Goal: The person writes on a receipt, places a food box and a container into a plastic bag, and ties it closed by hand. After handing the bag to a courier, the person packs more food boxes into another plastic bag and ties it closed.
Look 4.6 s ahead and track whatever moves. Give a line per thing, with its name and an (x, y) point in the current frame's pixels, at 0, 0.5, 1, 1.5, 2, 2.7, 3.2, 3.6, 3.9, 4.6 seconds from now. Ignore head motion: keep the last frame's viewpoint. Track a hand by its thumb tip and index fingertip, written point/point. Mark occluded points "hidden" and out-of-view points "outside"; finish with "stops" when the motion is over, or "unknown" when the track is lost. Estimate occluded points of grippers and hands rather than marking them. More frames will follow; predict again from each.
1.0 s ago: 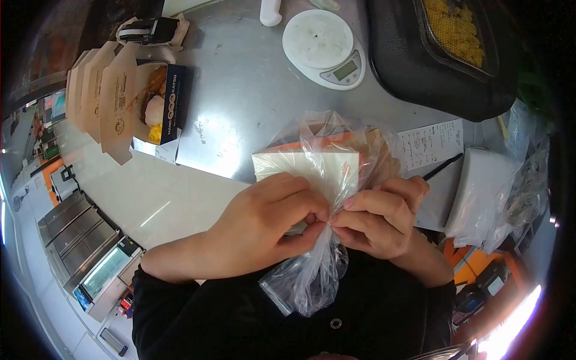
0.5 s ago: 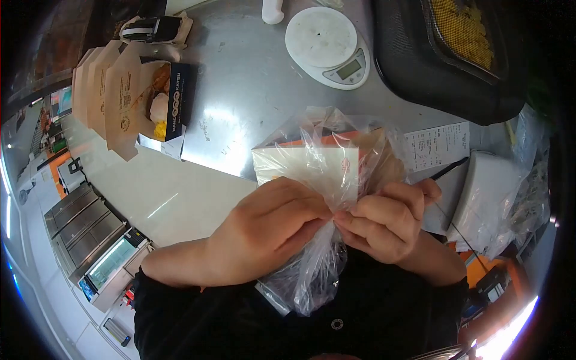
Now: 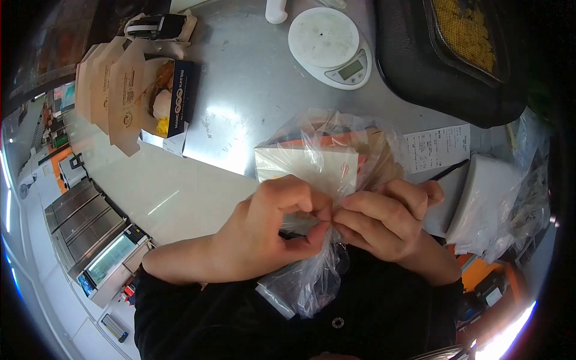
clear plastic bag with food box and container: (326, 173) (327, 170) (326, 170) (326, 169) (323, 162) (312, 170) (325, 167) stops
left hand: (320, 228)/(310, 205) (311, 226)/(319, 211) (316, 221)/(326, 204) (317, 220)/(322, 211) (317, 222)/(319, 213) (318, 219)/(326, 219) (251, 28)/(253, 17) (169, 30)/(177, 23) (178, 27)/(182, 18) (167, 21)/(184, 17)
right hand: (340, 219)/(343, 215) (340, 216)/(345, 214) (345, 217)/(345, 213) (349, 216)/(348, 213) (344, 218)/(345, 216) (378, 227)/(387, 225) (469, 133)/(468, 123) (217, 18)/(215, 15) (168, 16)/(174, 15) (206, 16)/(217, 18)

